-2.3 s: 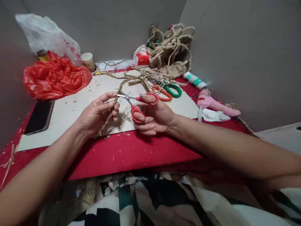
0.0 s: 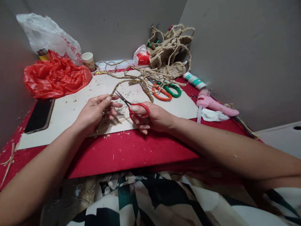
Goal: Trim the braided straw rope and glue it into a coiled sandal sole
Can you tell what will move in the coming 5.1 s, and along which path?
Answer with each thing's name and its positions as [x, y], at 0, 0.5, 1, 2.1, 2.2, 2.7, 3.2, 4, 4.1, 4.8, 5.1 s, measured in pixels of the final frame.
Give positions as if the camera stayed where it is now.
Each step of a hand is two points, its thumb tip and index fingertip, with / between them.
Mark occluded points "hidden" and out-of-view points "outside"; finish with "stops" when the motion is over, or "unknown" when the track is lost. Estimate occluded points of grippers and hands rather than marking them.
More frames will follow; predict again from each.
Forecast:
small red-handled scissors: [131, 106] [130, 110] [129, 110] [130, 109] [130, 108] [129, 110] [130, 109] [130, 110] [130, 110] [159, 72] [136, 75]
braided straw rope: [113, 92] [111, 88] [119, 93] [119, 95] [119, 95] [118, 97] [119, 98] [121, 98] [122, 99] [118, 95] [120, 91]
left hand: [115, 97]/[119, 101] [113, 96]/[111, 99] [117, 100]/[116, 104] [118, 103]/[120, 103] [117, 103]/[118, 103] [116, 105]/[117, 106] [118, 107]/[118, 105] [119, 109]/[119, 108] [119, 110]/[121, 109] [112, 104]/[113, 105] [115, 98]/[108, 105]
right hand: [128, 107]/[140, 121] [122, 116]/[139, 125] [126, 119]/[137, 121] [132, 116]/[138, 116] [132, 115]/[138, 115] [132, 116]/[138, 115] [133, 116]/[140, 118] [133, 117]/[141, 119] [134, 117]/[142, 119] [149, 71]/[152, 87] [132, 73]/[133, 86]

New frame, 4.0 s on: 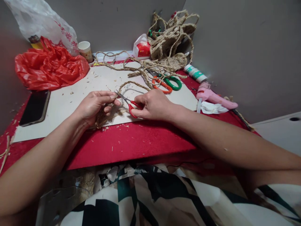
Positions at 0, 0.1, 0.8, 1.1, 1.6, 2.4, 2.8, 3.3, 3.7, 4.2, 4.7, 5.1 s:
small red-handled scissors: [129, 102] [129, 102] [160, 60] [135, 65] [122, 35] outside [132, 86] [129, 96] stops
braided straw rope: [120, 89] [120, 90] [117, 85] [118, 81] [114, 71] [113, 75] [112, 73] [125, 78] [123, 83] [122, 86] [123, 85] [121, 83]
left hand: [118, 101]/[118, 100] [118, 101]/[119, 100] [111, 95]/[111, 96] [113, 87]/[106, 95] [107, 84]/[102, 92] [101, 88]/[106, 84] [103, 89]/[109, 82] [112, 94]/[116, 89] [115, 97]/[118, 91] [114, 98]/[118, 93] [114, 98]/[119, 91] [114, 97]/[117, 90]
right hand: [132, 110]/[140, 111] [133, 109]/[141, 111] [149, 59]/[152, 77] [132, 62]/[132, 77] [120, 37]/[129, 47] outside/[117, 20] [132, 96]/[142, 98] [132, 103]/[138, 98] [132, 104]/[139, 101] [133, 105]/[139, 104] [135, 104]/[138, 105] [130, 105]/[137, 106]

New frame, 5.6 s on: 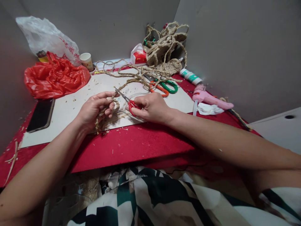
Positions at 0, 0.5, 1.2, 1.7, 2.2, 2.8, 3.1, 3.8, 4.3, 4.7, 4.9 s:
small red-handled scissors: [129, 101] [129, 102] [134, 97] [135, 98] [132, 101] [131, 106] [130, 105] [131, 107] stops
braided straw rope: [120, 89] [114, 90] [112, 90] [111, 92] [117, 90] [117, 89] [117, 92] [119, 94] [119, 96] stops
left hand: [113, 102]/[117, 97] [109, 101]/[112, 97] [105, 101]/[108, 97] [104, 105]/[105, 101] [118, 108]/[119, 92] [116, 95]/[119, 94] [116, 97]/[119, 98] [117, 100]/[118, 101] [117, 100]/[119, 103] stops
right hand: [130, 107]/[138, 112] [129, 110]/[139, 111] [131, 101]/[146, 107] [126, 96]/[144, 105] [122, 108]/[141, 111] [127, 111]/[139, 115] [133, 112]/[142, 114] [134, 113]/[141, 114] stops

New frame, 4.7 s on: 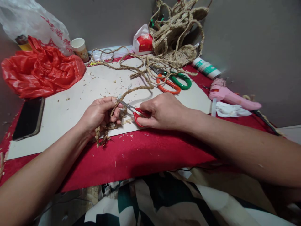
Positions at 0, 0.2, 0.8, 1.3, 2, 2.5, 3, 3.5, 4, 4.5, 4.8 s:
small red-handled scissors: [133, 110] [133, 111] [143, 88] [148, 51] outside hidden hidden outside [140, 19] [134, 108] [132, 108]
braided straw rope: [122, 97] [122, 97] [122, 97] [132, 91] [113, 58] outside [86, 23] [90, 44] [108, 79] [118, 86] [119, 87]
left hand: [119, 103]/[122, 107] [119, 104]/[123, 108] [120, 102]/[127, 103] [128, 112]/[130, 107] [108, 92]/[119, 97] [36, 54]/[44, 57] [104, 94]/[97, 73] [98, 93]/[104, 84] [106, 96]/[109, 97] [118, 104]/[117, 101] [121, 105]/[119, 102]
right hand: [139, 118]/[147, 118] [139, 118]/[148, 119] [131, 100]/[145, 108] [143, 23]/[143, 60] unknown

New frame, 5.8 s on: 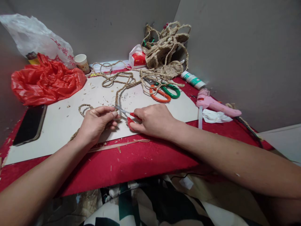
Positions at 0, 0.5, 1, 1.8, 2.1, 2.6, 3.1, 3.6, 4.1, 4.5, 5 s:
small red-handled scissors: [127, 116] [130, 113] [129, 115] [127, 117] [128, 118] [129, 119] [132, 115] [132, 114] [133, 109] [135, 108] [133, 117]
braided straw rope: [117, 98] [109, 93] [117, 100] [122, 102] [123, 103] [124, 104] [115, 95] [118, 96] [118, 94] [117, 95] [113, 93]
left hand: [120, 113]/[117, 111] [109, 106]/[105, 102] [112, 106]/[111, 109] [115, 110]/[115, 112] [116, 111]/[116, 115] [117, 111]/[117, 115] [116, 109]/[113, 104] [120, 111]/[115, 100] [119, 112]/[116, 104] [115, 110]/[112, 106] [112, 109]/[110, 103]
right hand: [131, 121]/[136, 119] [133, 119]/[142, 124] [131, 123]/[138, 121] [130, 124]/[136, 122] [130, 124]/[138, 123] [132, 123]/[137, 125] [132, 121]/[144, 126] [124, 123]/[143, 125] [129, 116]/[148, 120] [124, 116]/[147, 119] [125, 128]/[143, 129]

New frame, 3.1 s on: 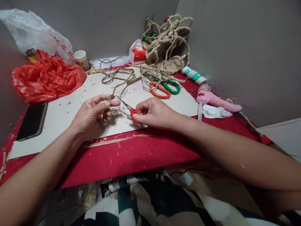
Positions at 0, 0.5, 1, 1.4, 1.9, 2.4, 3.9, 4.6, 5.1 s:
small red-handled scissors: [131, 110] [131, 109] [131, 104] [134, 103] [132, 112] [128, 112] [130, 109] [129, 110] [126, 110]
left hand: [115, 104]/[112, 99] [119, 105]/[114, 95] [118, 107]/[115, 99] [114, 104]/[111, 101] [111, 104]/[109, 99] [116, 108]/[113, 105] [121, 111]/[118, 102] [111, 107]/[111, 96] [114, 106]/[113, 96]
right hand: [131, 116]/[143, 121] [122, 118]/[142, 120] [128, 111]/[146, 115] [123, 111]/[146, 114] [124, 122]/[142, 124] [130, 119]/[136, 115] [133, 115]/[140, 112] [132, 117]/[138, 114] [127, 117]/[133, 116]

